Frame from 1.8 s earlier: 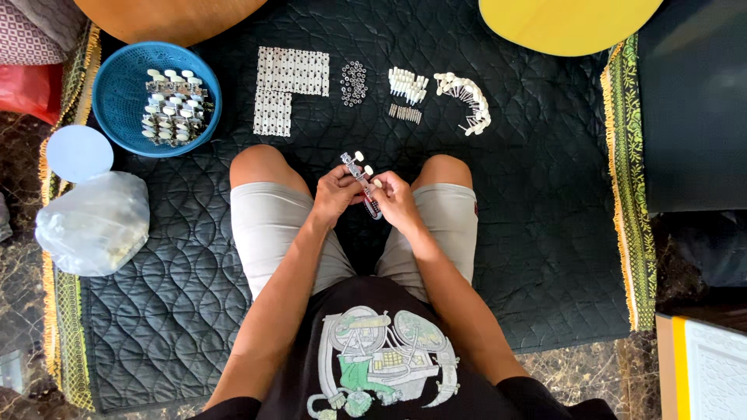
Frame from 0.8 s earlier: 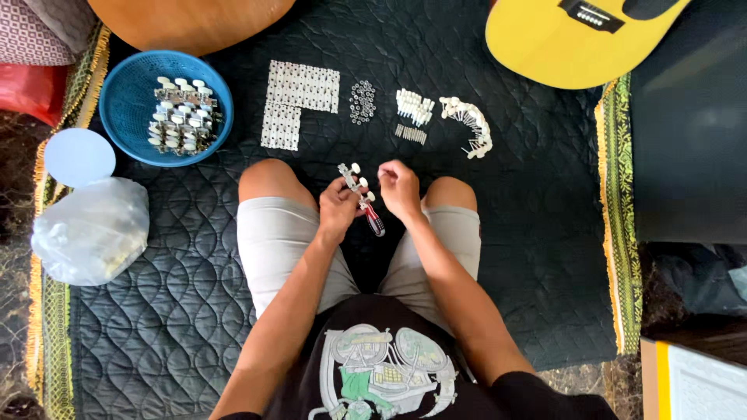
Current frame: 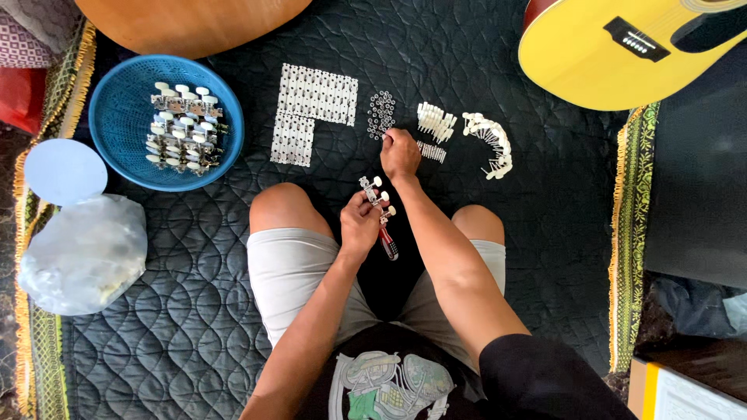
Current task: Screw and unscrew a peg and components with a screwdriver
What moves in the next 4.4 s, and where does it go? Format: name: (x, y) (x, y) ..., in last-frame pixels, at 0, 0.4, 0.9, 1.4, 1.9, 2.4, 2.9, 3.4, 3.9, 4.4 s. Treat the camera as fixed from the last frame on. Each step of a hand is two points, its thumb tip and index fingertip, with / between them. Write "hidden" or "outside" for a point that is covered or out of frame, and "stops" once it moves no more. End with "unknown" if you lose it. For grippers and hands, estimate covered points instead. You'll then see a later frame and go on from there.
guitar tuner strip with three white knobs: (375, 198) (371, 196) (381, 196) (392, 214) stops
red-handled screwdriver: (386, 240) (387, 240) (390, 242) (397, 252) (397, 254) (399, 252) (400, 252) (401, 253) (403, 247) (406, 245)
small metal gear: hidden (384, 137) (391, 179) (401, 231) hidden hidden hidden hidden hidden hidden
left hand: (379, 206)/(377, 191) (375, 203)/(372, 189) (385, 206)/(382, 187) (396, 225)/(395, 204) (390, 228)/(392, 208) (391, 229)/(391, 209) (393, 225)/(393, 209) (397, 226)/(393, 210) (395, 223)/(390, 208) (394, 220)/(390, 207)
right hand: (385, 135)/(386, 133) (387, 138)/(388, 136) (410, 192)/(410, 188) (407, 230)/(409, 227) (398, 236)/(400, 232) (398, 232)/(396, 226) (403, 230)/(399, 221) (403, 233)/(398, 223) (456, 156)/(458, 145) (446, 160)/(450, 151)

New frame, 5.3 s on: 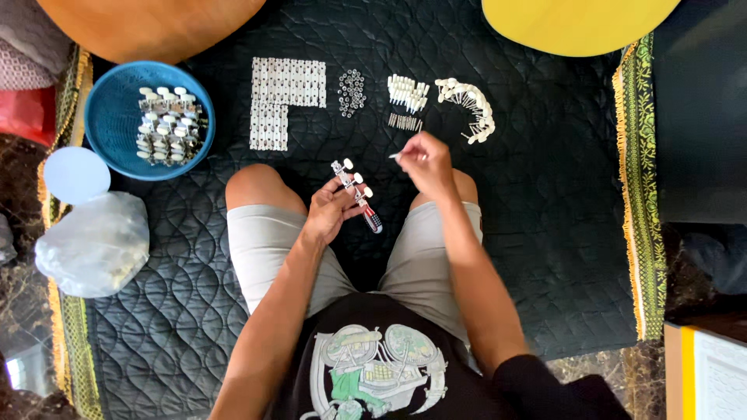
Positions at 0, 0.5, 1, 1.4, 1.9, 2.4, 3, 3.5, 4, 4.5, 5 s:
left hand: (354, 188)/(352, 176) (356, 192)/(356, 180) (354, 193)/(355, 182) (355, 193)/(355, 181) (361, 196)/(358, 184) (363, 197)/(361, 186) (363, 197)/(361, 185) (361, 195)/(360, 184) (363, 203)/(363, 184) stops
right hand: (401, 158)/(404, 151) (367, 200)/(364, 193) (360, 202)/(356, 193) (358, 203)/(357, 192) (364, 199)/(358, 194) (366, 203)/(361, 197) (367, 202)/(362, 197) (368, 202)/(362, 197) (364, 199)/(365, 196) stops

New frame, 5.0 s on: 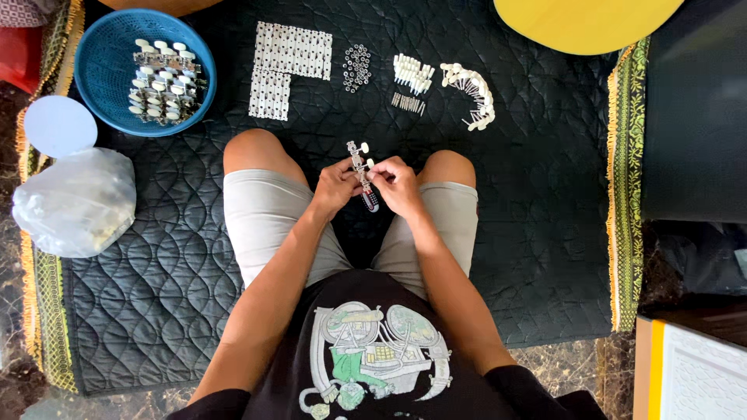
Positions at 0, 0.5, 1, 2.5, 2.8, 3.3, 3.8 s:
red-handled screwdriver: (369, 197) (369, 198) (370, 198) (380, 160) (390, 166) (382, 180) (380, 181)
right hand: (371, 175)/(371, 172) (372, 181)/(367, 176) (371, 182)/(366, 177) (382, 168)/(386, 163) (391, 176)/(396, 161) (386, 190)/(384, 178) (384, 191)/(384, 180)

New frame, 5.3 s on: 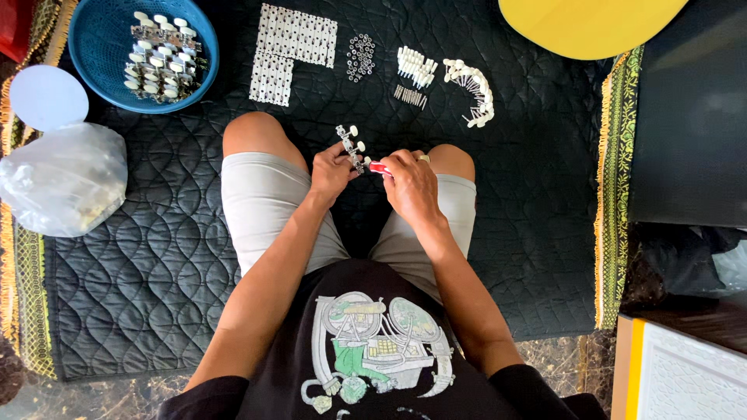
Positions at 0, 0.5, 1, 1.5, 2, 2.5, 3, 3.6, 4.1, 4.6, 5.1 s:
red-handled screwdriver: (379, 168) (380, 168) (379, 171) (373, 164) (364, 159) (365, 158) (369, 159) stops
right hand: (387, 178)/(382, 165) (383, 178)/(386, 165) (377, 173)/(382, 167) (380, 171)/(375, 163) (368, 161)/(373, 156) (371, 156)/(375, 151) (372, 165)/(369, 151) (367, 154)/(376, 151) (373, 151)/(375, 145) (373, 158)/(373, 151) (376, 162)/(368, 150)

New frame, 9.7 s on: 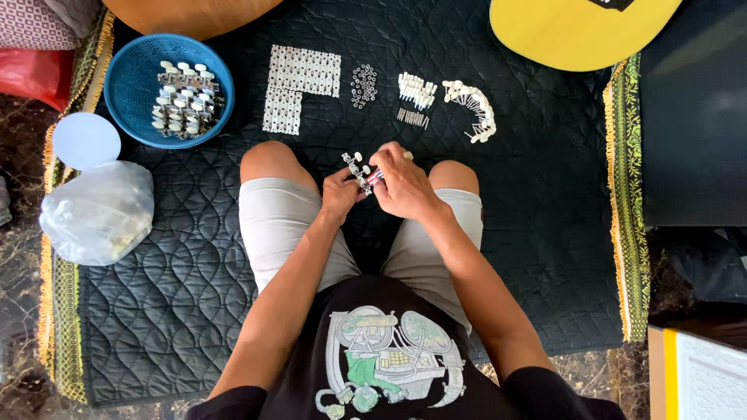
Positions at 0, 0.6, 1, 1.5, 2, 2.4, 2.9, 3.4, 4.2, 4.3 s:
right hand: (374, 183)/(373, 167) (380, 176)/(387, 170) (379, 175)/(382, 167) (376, 175)/(385, 164) (381, 180)/(381, 170) (381, 185)/(373, 175) (378, 185)/(369, 180) (374, 190)/(372, 186) stops

